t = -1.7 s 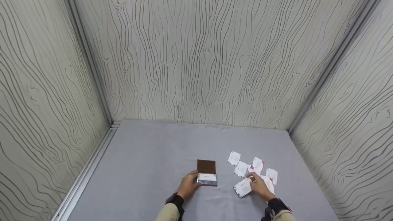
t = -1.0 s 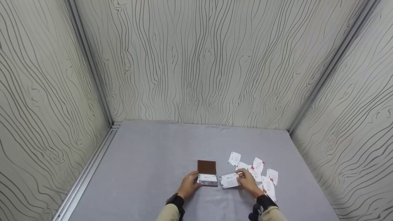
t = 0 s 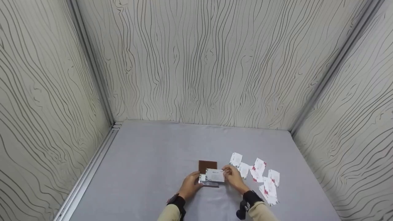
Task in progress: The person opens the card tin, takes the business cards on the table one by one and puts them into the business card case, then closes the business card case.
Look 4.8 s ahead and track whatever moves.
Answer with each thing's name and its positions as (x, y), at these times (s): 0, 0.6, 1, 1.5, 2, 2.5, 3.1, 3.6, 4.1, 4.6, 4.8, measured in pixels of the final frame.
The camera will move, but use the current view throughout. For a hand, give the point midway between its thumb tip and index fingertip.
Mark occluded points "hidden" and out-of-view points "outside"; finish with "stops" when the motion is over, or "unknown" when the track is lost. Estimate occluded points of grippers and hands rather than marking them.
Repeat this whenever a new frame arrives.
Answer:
right hand: (228, 177) (223, 176) (222, 176) (222, 178) (222, 179) (220, 180) (220, 180) (219, 182) (219, 182) (228, 182) (232, 183)

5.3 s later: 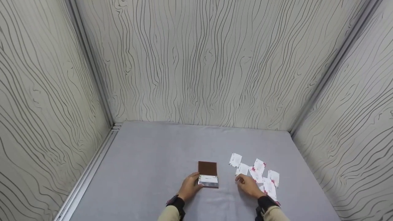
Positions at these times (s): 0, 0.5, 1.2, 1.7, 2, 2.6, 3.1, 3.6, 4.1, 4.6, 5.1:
white business card with red flowers: (270, 187) (270, 187) (270, 187) (267, 186) (267, 187) (266, 192) (264, 195) (259, 193) (250, 191) (241, 189) (232, 188)
right hand: (242, 187) (255, 192) (271, 192) (268, 191) (268, 192) (270, 191) (271, 191) (268, 189) (259, 186) (251, 186) (242, 184)

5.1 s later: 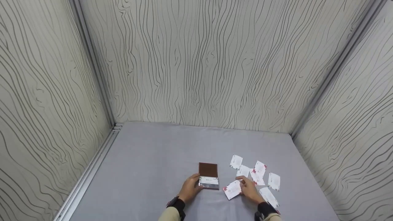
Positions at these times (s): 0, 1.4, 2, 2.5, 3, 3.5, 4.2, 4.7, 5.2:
white business card with red flowers: (233, 190) (211, 178) (210, 177) (209, 178) (209, 178) stops
right hand: (243, 186) (224, 179) (222, 178) (220, 179) (220, 182) (220, 184) (219, 184) (222, 186) (231, 188)

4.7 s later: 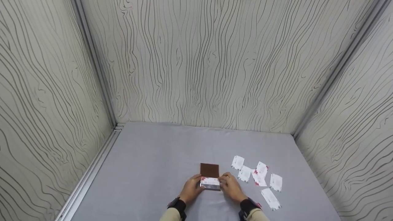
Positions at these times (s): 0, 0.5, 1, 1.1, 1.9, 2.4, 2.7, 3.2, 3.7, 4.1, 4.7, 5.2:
white business card with dark leaf pattern: (271, 199) (271, 199) (271, 199) (271, 199) (269, 198) (268, 197) (268, 197) (269, 198) (268, 199) (268, 200) (263, 195) (254, 190)
right hand: (224, 187) (233, 189) (242, 191) (245, 191) (265, 196) (268, 198) (268, 198) (269, 198) (268, 197) (268, 196) (264, 190) (258, 184)

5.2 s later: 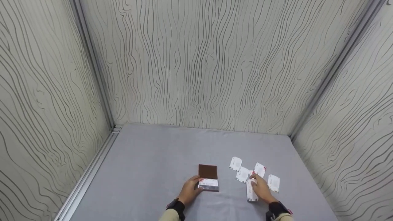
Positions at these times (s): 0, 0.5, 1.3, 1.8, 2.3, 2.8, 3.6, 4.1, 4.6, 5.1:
white business card with dark leaf pattern: (252, 190) (243, 189) (235, 187) (231, 188) (223, 185) (214, 182) (209, 179) stops
right hand: (256, 185) (246, 184) (237, 182) (235, 182) (231, 181) (226, 181) (221, 181) (221, 182) stops

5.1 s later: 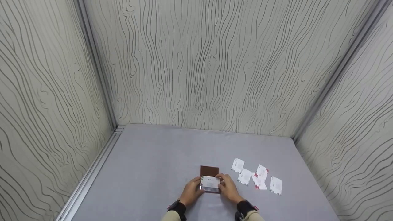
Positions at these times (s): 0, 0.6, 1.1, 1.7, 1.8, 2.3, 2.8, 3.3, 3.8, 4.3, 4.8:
right hand: (223, 186) (222, 188) (222, 188) (221, 188) (221, 188) (220, 189) (221, 190) (229, 190) (241, 188) (247, 189) (247, 189)

